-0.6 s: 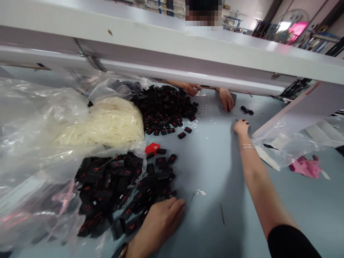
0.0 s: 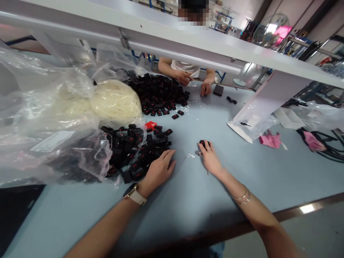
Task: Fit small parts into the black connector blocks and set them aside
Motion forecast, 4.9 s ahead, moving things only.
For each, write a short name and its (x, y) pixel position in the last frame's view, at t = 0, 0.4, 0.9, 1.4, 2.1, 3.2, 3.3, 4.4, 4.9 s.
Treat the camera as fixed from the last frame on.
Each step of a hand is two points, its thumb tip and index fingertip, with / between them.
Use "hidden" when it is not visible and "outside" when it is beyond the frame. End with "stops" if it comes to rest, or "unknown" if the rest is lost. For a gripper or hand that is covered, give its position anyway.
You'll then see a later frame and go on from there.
black connector block: (202, 143) (202, 152) (206, 154) (189, 175) (179, 166) stops
metal tweezers: hidden hidden hidden (191, 170) (197, 158) (202, 156) (202, 155) (195, 163) (194, 164)
left hand: (174, 161)/(175, 152) (174, 164)/(177, 158) (177, 167)/(180, 164) (183, 178)/(185, 174) (179, 169)/(179, 168) (179, 169)/(179, 167) (179, 169)/(179, 168) (178, 170)/(187, 164) (179, 168)/(178, 166)
right hand: (206, 154)/(198, 144) (217, 159)/(209, 150) (202, 157)/(203, 152) (183, 175)/(186, 169) (195, 158)/(192, 157) (199, 157)/(196, 156) (198, 157)/(196, 156) (188, 164)/(188, 166) (188, 163)/(186, 163)

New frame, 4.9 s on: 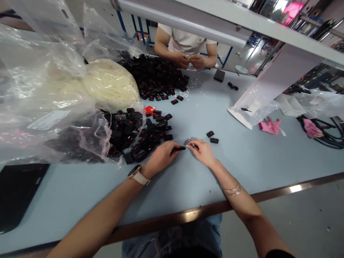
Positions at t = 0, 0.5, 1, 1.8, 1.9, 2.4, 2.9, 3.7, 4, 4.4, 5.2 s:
metal tweezers: (195, 147) (190, 150) (188, 152) (187, 155) (187, 155) (193, 150) (197, 148) (194, 151) stops
right hand: (188, 146)/(186, 147) (191, 151)/(183, 150) (190, 152)/(184, 150) (187, 152)/(180, 148) (187, 152)/(180, 148) (189, 146)/(184, 143) (201, 138)/(191, 147) (194, 145)/(187, 150) (193, 146)/(186, 150) (191, 145)/(185, 150) (188, 147)/(187, 150)

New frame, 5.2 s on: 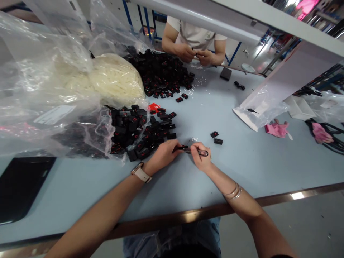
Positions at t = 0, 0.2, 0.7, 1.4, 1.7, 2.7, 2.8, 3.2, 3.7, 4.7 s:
black connector block: (214, 134) (214, 134) (214, 134) (214, 134) (214, 134) (214, 134) (214, 134) (214, 134) (214, 134) (189, 151)
metal tweezers: (198, 152) (199, 151) (198, 151) (196, 151) (199, 151) (204, 143) (204, 143) (204, 143) (208, 142) (199, 145)
left hand: (182, 149)/(179, 150) (182, 149)/(179, 150) (182, 149)/(179, 150) (181, 149)/(179, 150) (181, 149)/(179, 149) (185, 153)/(186, 148) (184, 152)/(186, 149) (172, 142)/(178, 136) (181, 151)/(184, 152) (186, 155)/(189, 149)
right hand: (192, 147)/(190, 150) (195, 146)/(192, 150) (193, 145)/(191, 150) (191, 146)/(190, 150) (194, 146)/(192, 150) (206, 134)/(202, 142) (206, 134)/(202, 142) (205, 134)/(202, 142) (205, 134)/(201, 146) (188, 155)/(193, 136)

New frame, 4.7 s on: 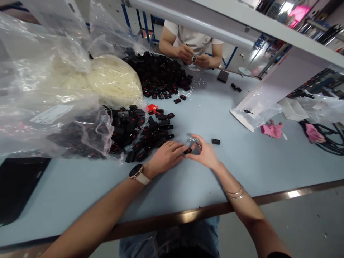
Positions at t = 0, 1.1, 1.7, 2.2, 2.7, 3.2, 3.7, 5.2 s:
black connector block: (188, 151) (181, 152) stops
right hand: (186, 155)/(191, 136) (198, 141)/(195, 139) (196, 142)/(195, 143) (198, 144)/(198, 148) (195, 145)/(196, 147) (192, 144)/(192, 146) (186, 151)/(186, 152) (185, 151)/(186, 149)

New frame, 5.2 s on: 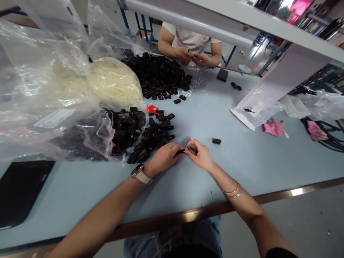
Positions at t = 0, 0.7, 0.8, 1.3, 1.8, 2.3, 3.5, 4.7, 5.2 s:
metal tweezers: (192, 150) (189, 156) (187, 157) (208, 146) (199, 151) (197, 150) (195, 151) (197, 149) (198, 148)
right hand: (186, 151)/(186, 148) (190, 154)/(183, 154) (190, 155)/(182, 155) (203, 144)/(194, 145) (195, 148)/(190, 150) (194, 147)/(189, 150) (191, 149)/(187, 152) (191, 146)/(188, 151) (193, 145)/(189, 150)

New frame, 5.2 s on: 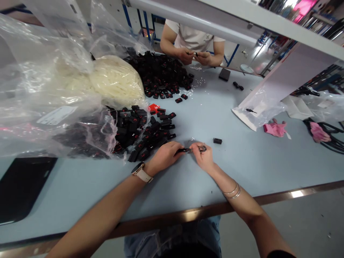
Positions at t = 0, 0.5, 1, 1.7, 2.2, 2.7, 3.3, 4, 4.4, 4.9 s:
black connector block: (218, 140) (216, 141) (217, 141) (189, 153) (185, 154) (185, 151) (185, 151) (182, 151) stops
metal tweezers: (199, 148) (226, 136) (224, 138) (196, 150) (204, 143) (199, 145) (198, 146) (194, 152) stops
left hand: (184, 152)/(182, 151) (182, 154)/(187, 151) (177, 145)/(180, 145) (185, 156)/(192, 152) (179, 155)/(187, 152) (184, 153)/(185, 152) (185, 153)/(184, 152) stops
right hand: (194, 145)/(190, 150) (225, 131)/(218, 134) (216, 141)/(219, 139) (191, 156)/(187, 145) (199, 142)/(196, 142) (196, 145)/(193, 145) (196, 146)/(193, 145) (189, 152)/(186, 152) stops

